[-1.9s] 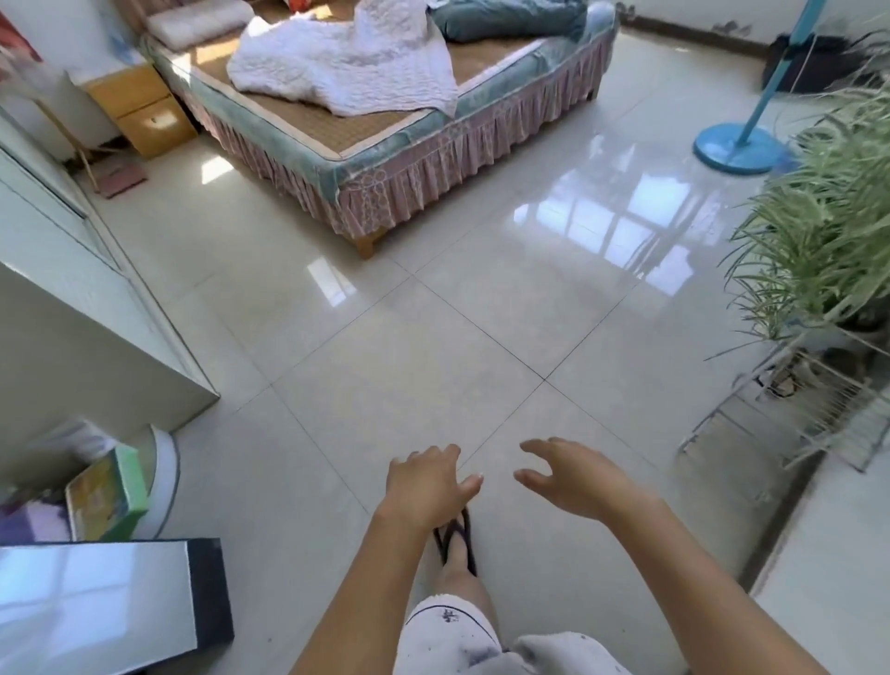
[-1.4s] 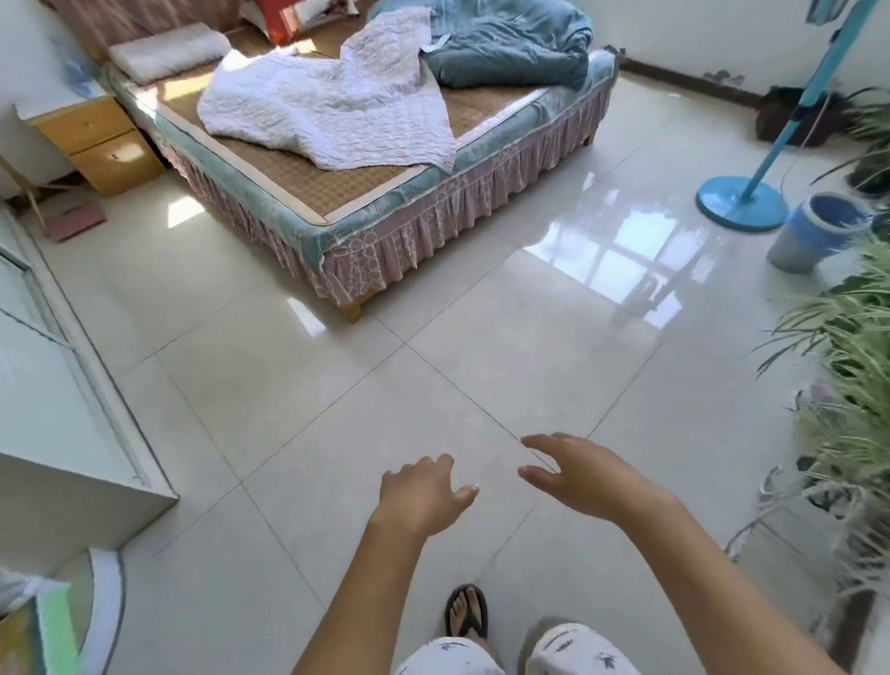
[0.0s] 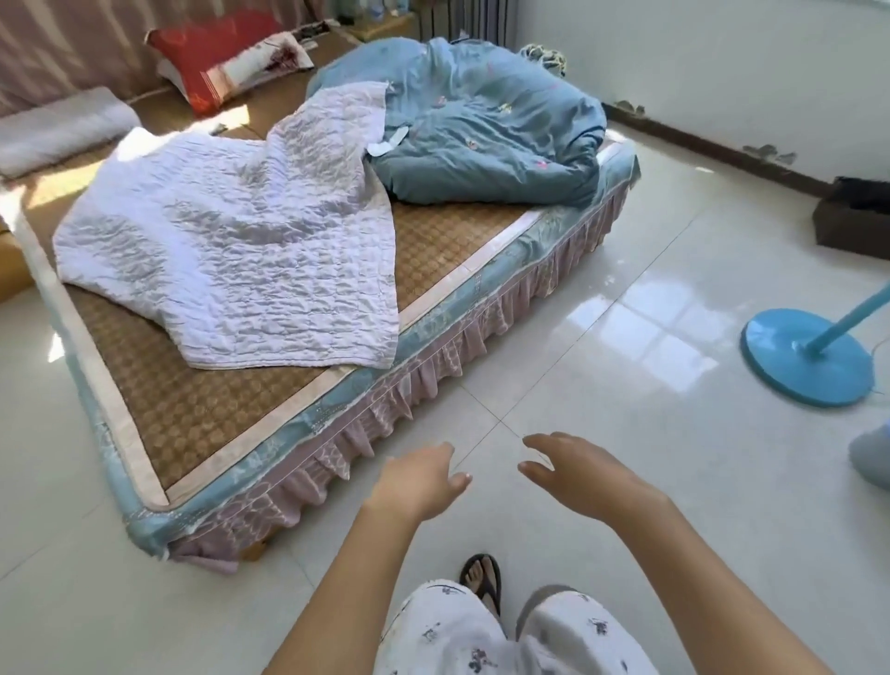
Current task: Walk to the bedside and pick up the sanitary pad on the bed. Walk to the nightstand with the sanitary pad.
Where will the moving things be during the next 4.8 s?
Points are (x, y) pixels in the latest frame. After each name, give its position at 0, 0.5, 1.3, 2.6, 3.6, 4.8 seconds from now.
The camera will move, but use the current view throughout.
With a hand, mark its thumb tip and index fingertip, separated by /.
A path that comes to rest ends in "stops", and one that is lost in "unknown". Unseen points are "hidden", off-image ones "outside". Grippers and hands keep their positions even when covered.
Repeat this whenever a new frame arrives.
floral sanitary pad: (388, 143) (388, 143) (388, 143) (390, 143) (425, 80) (275, 270)
left hand: (469, 469)/(449, 449) (487, 280)/(472, 285) (466, 139)/(455, 151) (413, 155)/(401, 149) (417, 83)/(417, 86) (307, 255)/(276, 271)
right hand: (520, 458)/(524, 435) (525, 259)/(524, 255) (485, 126)/(486, 133) (436, 156)/(426, 151) (417, 65)/(411, 71) (235, 253)/(256, 241)

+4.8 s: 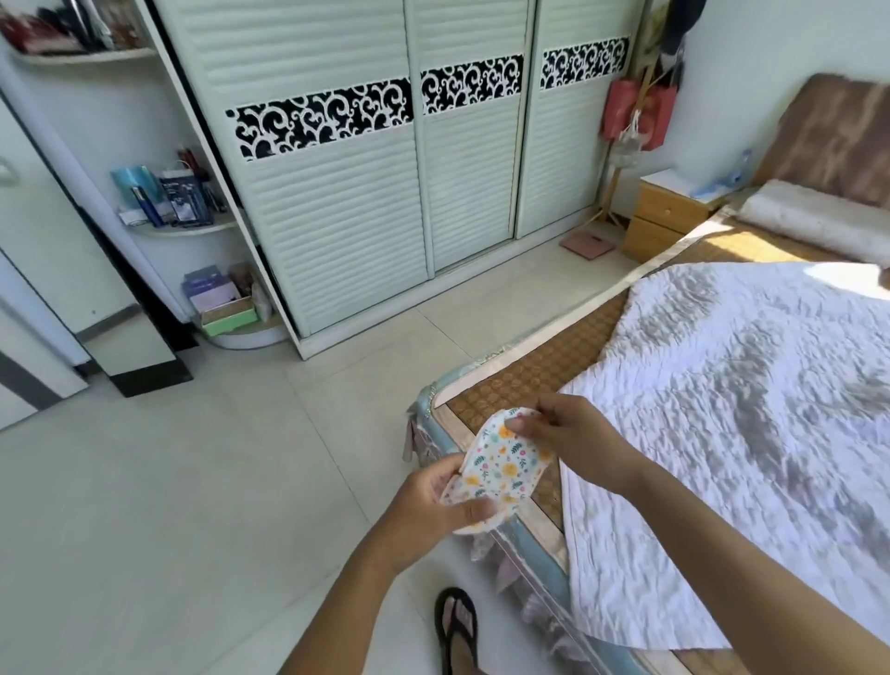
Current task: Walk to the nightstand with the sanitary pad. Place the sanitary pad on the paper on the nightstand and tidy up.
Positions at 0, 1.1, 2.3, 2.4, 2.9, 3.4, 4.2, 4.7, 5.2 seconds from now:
floral sanitary pad: (496, 469) (350, 207) (513, 141) (528, 137) (583, 124) (647, 123) (680, 129) (678, 171) (672, 186)
left hand: (504, 507)/(497, 471) (351, 196)/(347, 190) (509, 137)/(508, 138) (524, 135)/(524, 136) (583, 122)/(583, 123) (645, 121)/(645, 121) (679, 124)/(677, 126) (677, 163)/(675, 167) (672, 178)/(666, 178)
right hand: (507, 424)/(533, 441) (362, 211)/(375, 202) (515, 143)/(518, 147) (530, 141)/(532, 144) (591, 129)/(595, 136) (658, 126)/(665, 130) (697, 124)/(699, 129) (698, 156)/(699, 161) (689, 176)/(691, 179)

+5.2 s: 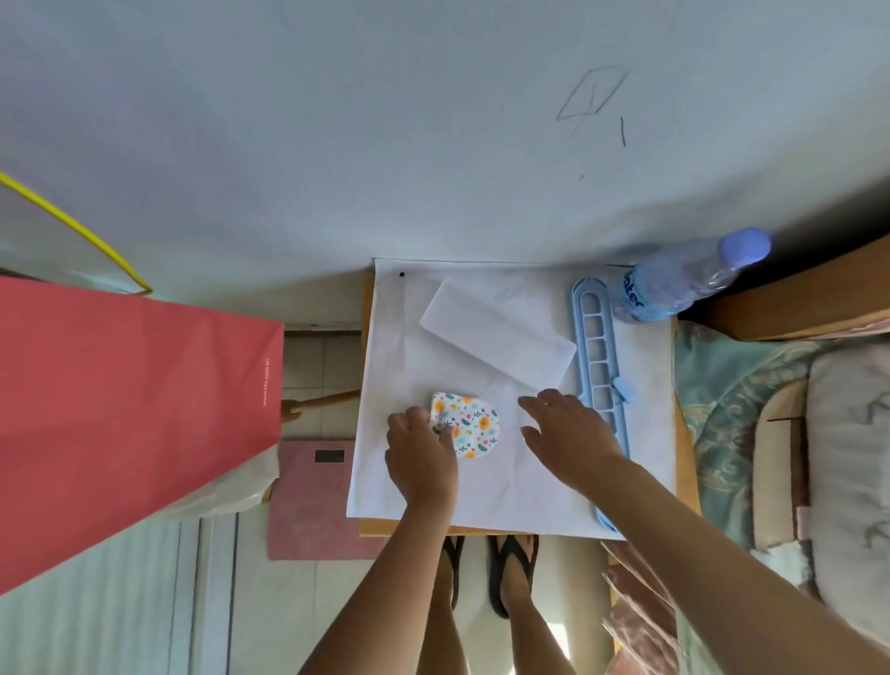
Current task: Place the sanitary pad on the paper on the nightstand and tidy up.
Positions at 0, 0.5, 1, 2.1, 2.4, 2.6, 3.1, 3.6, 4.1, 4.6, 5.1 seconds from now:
clear plastic hinged box: (496, 335) (489, 332) (522, 396) outside outside hidden (699, 508) (514, 372) (484, 339) (478, 330) (478, 330)
left hand: (449, 420)/(424, 415) (463, 435)/(445, 425) (481, 405)/(415, 363) unknown
right hand: (525, 420)/(521, 393) (511, 376)/(525, 313) (566, 438)/(555, 352) unknown

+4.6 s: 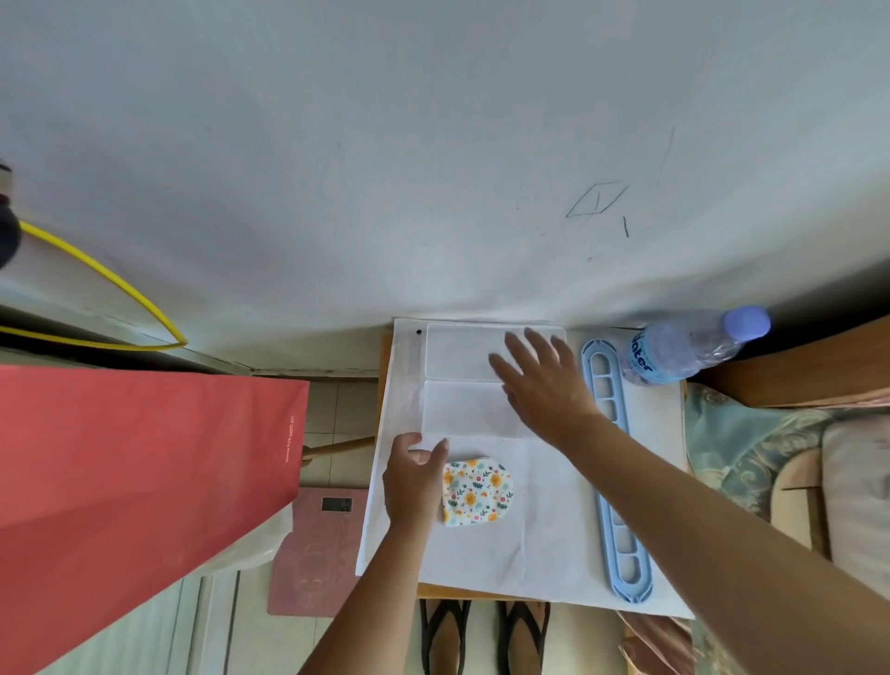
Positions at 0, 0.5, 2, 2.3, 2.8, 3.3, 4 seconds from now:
floral sanitary pad: (477, 491) (479, 488) (490, 412) stops
clear plastic hinged box: (489, 387) (489, 387) (489, 387) (489, 387) (489, 387) (490, 388) (503, 417)
left hand: (442, 437)/(421, 436) (466, 488)/(443, 475) (467, 398)/(455, 395) (464, 402)/(452, 407) (469, 390)/(447, 387) (465, 373)/(424, 348) (455, 445)/(447, 402)
right hand: (519, 392)/(504, 356) (513, 547)/(491, 501) (518, 401)/(523, 412) (512, 402)/(520, 418) (522, 392)/(534, 400) (555, 361)/(558, 346) (552, 420)/(562, 395)

